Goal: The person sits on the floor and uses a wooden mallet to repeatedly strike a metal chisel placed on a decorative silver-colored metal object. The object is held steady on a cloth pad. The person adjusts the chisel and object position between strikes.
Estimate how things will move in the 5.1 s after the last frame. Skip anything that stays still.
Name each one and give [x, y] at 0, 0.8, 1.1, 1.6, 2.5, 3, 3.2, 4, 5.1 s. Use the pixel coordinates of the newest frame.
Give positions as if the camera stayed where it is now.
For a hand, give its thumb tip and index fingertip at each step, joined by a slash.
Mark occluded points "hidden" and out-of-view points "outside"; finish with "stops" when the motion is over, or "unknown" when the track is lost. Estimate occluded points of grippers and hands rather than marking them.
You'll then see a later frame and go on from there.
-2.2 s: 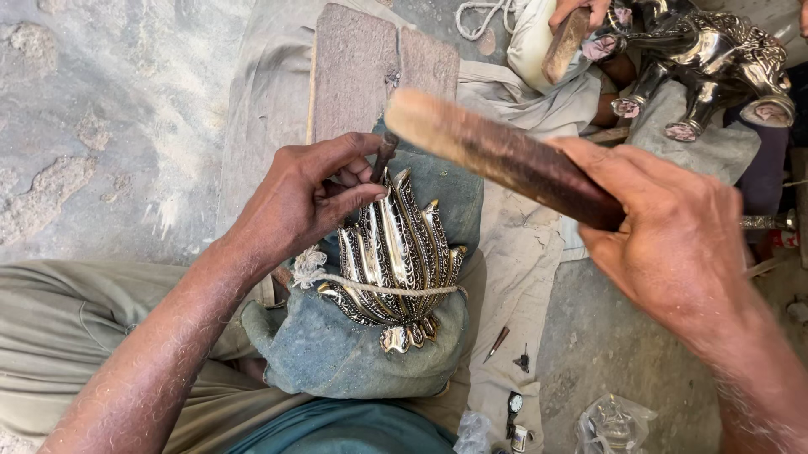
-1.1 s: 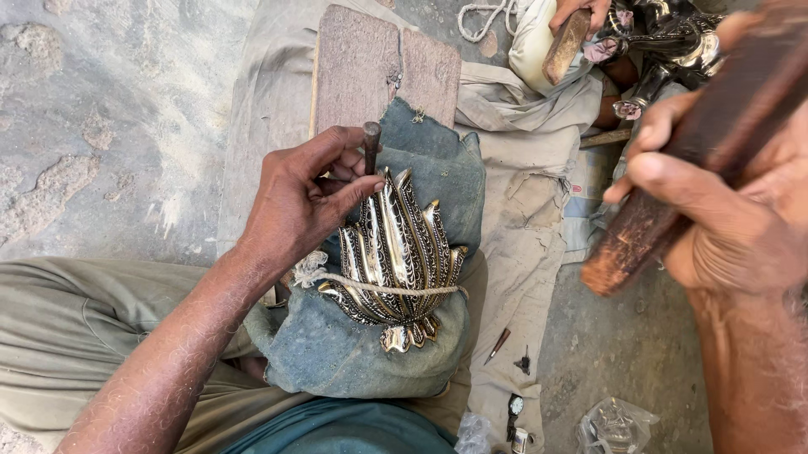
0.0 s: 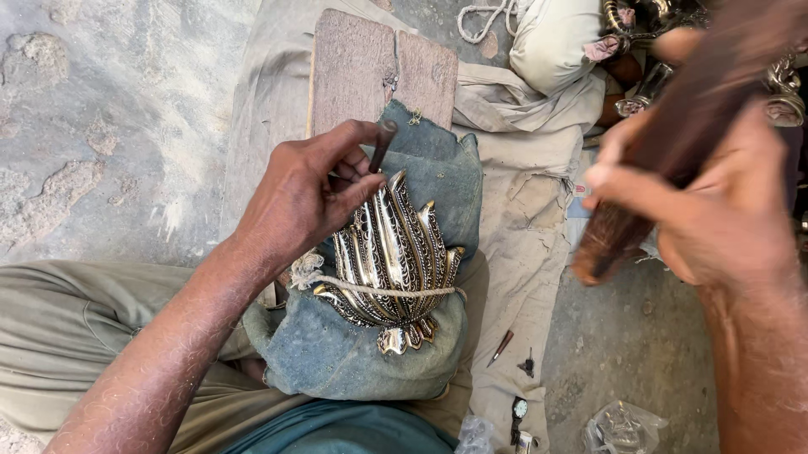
wooden mallet stick: [688, 120] [579, 128] [516, 179] [516, 178] [554, 287] [461, 349] [464, 344] [567, 133] [495, 267]
small dark metal chisel: [380, 149] [389, 155] [386, 160] [390, 164] [206, 245] [289, 234] [373, 196] [405, 168] [384, 234]
left hand: [383, 184]/[384, 143] [384, 192]/[391, 140] [383, 193]/[392, 140] [385, 195]/[397, 151] [209, 268]/[210, 237] [301, 269]/[294, 230] [381, 231]/[373, 197] [406, 206]/[408, 161] [404, 248]/[385, 214]
right hand: [602, 170]/[648, 68] [566, 221]/[579, 140] [564, 218]/[565, 149] [563, 237]/[564, 169] [510, 307]/[538, 269] [444, 361]/[455, 331] [444, 351]/[451, 334] [527, 201]/[537, 177] [413, 337]/[440, 295]

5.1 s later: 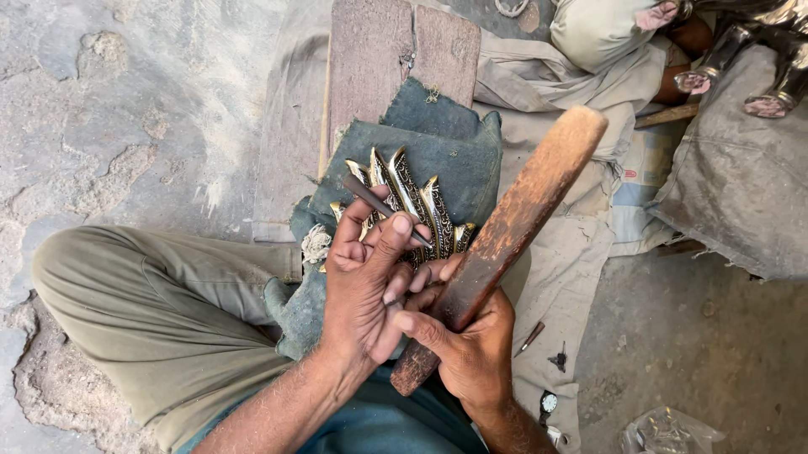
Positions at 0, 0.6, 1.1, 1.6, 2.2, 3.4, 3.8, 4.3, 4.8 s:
wooden mallet stick: [499, 250] [542, 285] [551, 244] [568, 208] [617, 231] [674, 95] [544, 106] [526, 125] [559, 84]
small dark metal chisel: [383, 209] [400, 311] [341, 182] [379, 133] hidden [388, 121] [396, 127] stops
left hand: [398, 223]/[388, 189] [402, 361]/[409, 311] [350, 221]/[347, 179] [382, 168]/[381, 119] unknown
right hand: [403, 316]/[437, 276] [460, 322]/[488, 292] [514, 326]/[530, 265] [515, 281]/[527, 247] [547, 301]/[566, 267] [569, 211]/[599, 162] [622, 165]/[612, 116] [616, 175]/[603, 130] [610, 160]/[604, 114]

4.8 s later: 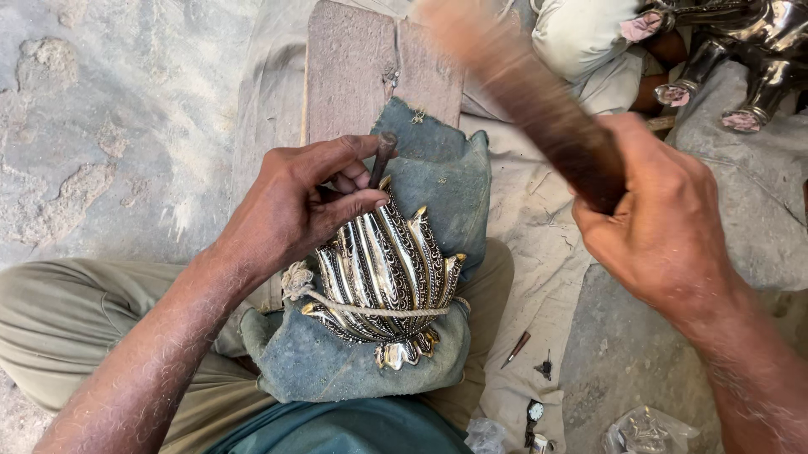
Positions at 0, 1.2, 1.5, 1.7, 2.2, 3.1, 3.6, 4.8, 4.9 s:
wooden mallet stick: [543, 111] [520, 168] [592, 114] [604, 118] [653, 80] [705, 119] [510, 134] [541, 117] [531, 144]
left hand: [384, 204]/[389, 145] [381, 209]/[398, 159] [380, 206]/[396, 158] [378, 197]/[383, 155] [383, 195]/[378, 152] [384, 201]/[382, 151] [384, 199]/[376, 141] [388, 208]/[392, 152] [389, 210]/[393, 154]
right hand: [594, 188]/[587, 143] [591, 210]/[587, 182] [586, 207]/[589, 169] [591, 200]/[600, 162] [597, 172]/[603, 127] [618, 150]/[667, 70] [579, 193]/[565, 114] [572, 209]/[576, 133] [576, 213]/[583, 134]

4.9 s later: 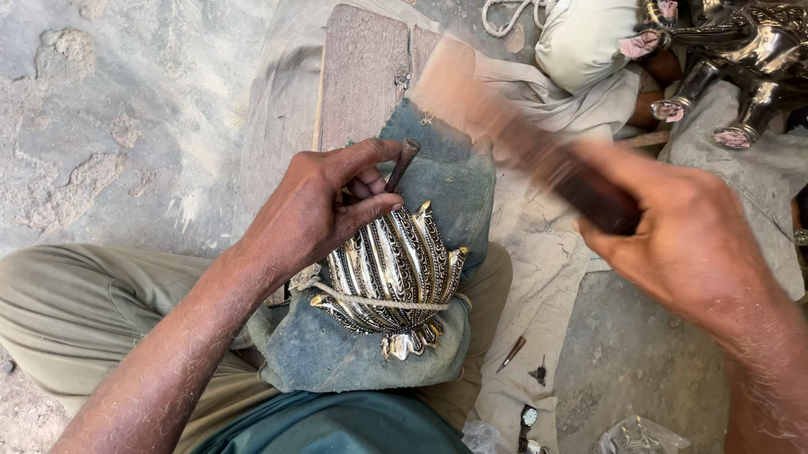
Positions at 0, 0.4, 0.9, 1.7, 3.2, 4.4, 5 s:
wooden mallet stick: [537, 149] [596, 124] [591, 126] [567, 164] [545, 153] [551, 284] [541, 263]
small dark metal chisel: [400, 168] [404, 169] [402, 170] [408, 171] [399, 154] [449, 224] [440, 206]
left hand: [398, 206]/[405, 151] [401, 208]/[410, 154] [398, 209]/[409, 156] [399, 209]/[412, 158] [402, 193]/[400, 145] [434, 238]/[477, 212] [431, 221]/[464, 191]
right hand: [578, 216]/[587, 141] [577, 221]/[594, 143] [582, 223]/[605, 152] [584, 224]/[601, 164] [607, 201]/[599, 147] [513, 325]/[533, 316] [539, 312]/[559, 298]

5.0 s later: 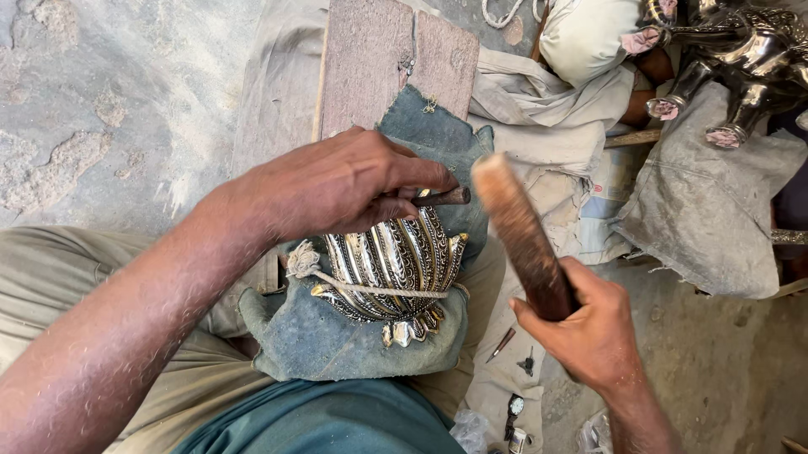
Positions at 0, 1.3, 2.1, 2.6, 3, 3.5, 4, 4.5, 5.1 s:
wooden mallet stick: [530, 259] [505, 159] [516, 169] [533, 154] [539, 135] [634, 106] [593, 148] [670, 69] [461, 49]
small dark metal chisel: [439, 198] [360, 175] [369, 184] [369, 188] [365, 185] [369, 193] [370, 192] [323, 174] [326, 176]
left hand: [431, 212]/[463, 184] [361, 215]/[366, 159] [362, 225]/[375, 170] [361, 228]/[373, 176] [361, 223]/[373, 177] [361, 229]/[374, 180] [363, 228]/[378, 178] [345, 204]/[326, 178] [349, 205]/[326, 170]
right hand: [528, 306]/[547, 293] [592, 205]/[573, 162] [583, 213]/[583, 175] [574, 219]/[580, 178] [576, 214]/[580, 178] [582, 231]/[588, 182] [573, 219]/[579, 180] [581, 189]/[600, 155] [532, 100]/[514, 40]

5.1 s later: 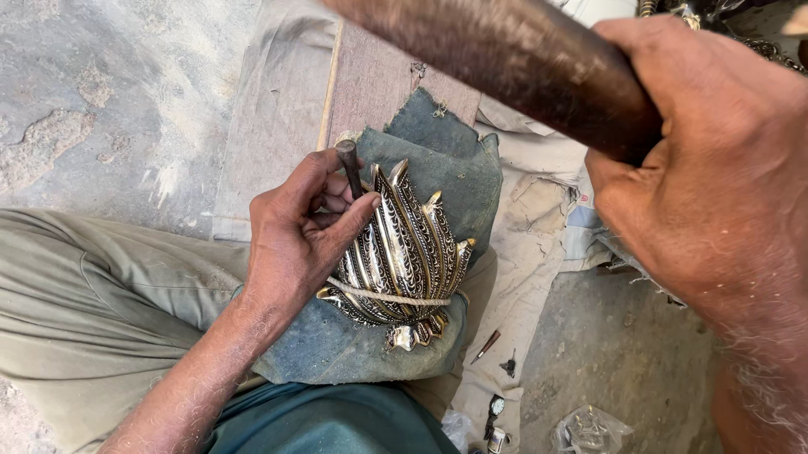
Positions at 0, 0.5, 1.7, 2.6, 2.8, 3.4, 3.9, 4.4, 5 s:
wooden mallet stick: [530, 63] [522, 66] [542, 167] [628, 148] [528, 179] [565, 161] [572, 184] [555, 187] [699, 110]
small dark metal chisel: [351, 170] [355, 170] [387, 177] [391, 183] [390, 180] [393, 184] [395, 190] [399, 187] [373, 154]
left hand: [372, 202]/[351, 164] [376, 201]/[354, 167] [385, 213]/[398, 160] [387, 219]/[401, 171] [387, 218]/[400, 170] [387, 216]/[404, 168] [388, 219]/[405, 172] [386, 217]/[405, 171] [378, 191]/[375, 150]
right hand: [593, 121]/[589, 62] [582, 140]/[573, 76] [603, 238]/[606, 188] [596, 234]/[612, 197] [599, 238]/[598, 203] [595, 229]/[605, 188] [600, 232]/[614, 209] [602, 244]/[608, 206] [599, 219]/[624, 194]

